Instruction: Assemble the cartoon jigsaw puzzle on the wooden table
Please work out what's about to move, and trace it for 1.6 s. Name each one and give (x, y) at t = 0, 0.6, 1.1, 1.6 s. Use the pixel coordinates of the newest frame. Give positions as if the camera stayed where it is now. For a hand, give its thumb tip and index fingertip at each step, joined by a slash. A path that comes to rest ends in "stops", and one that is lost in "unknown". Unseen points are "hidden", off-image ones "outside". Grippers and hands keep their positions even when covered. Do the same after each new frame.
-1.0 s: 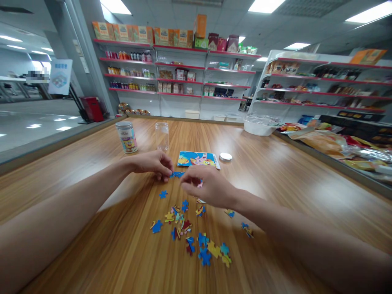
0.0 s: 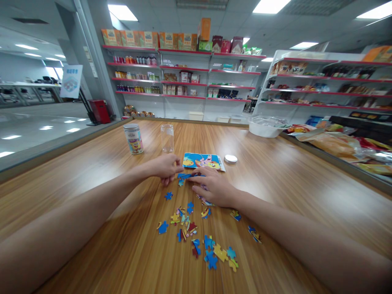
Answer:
left hand: (186, 171)/(180, 173) (180, 186)/(181, 181) (176, 182)/(178, 178) (179, 182)/(179, 178)

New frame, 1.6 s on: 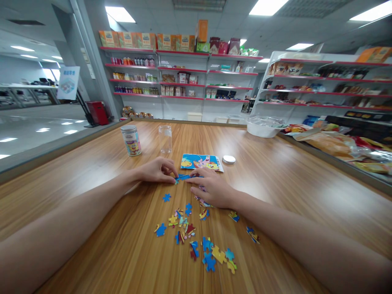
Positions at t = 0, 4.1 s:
right hand: (192, 188)/(185, 183) (203, 280)/(202, 264)

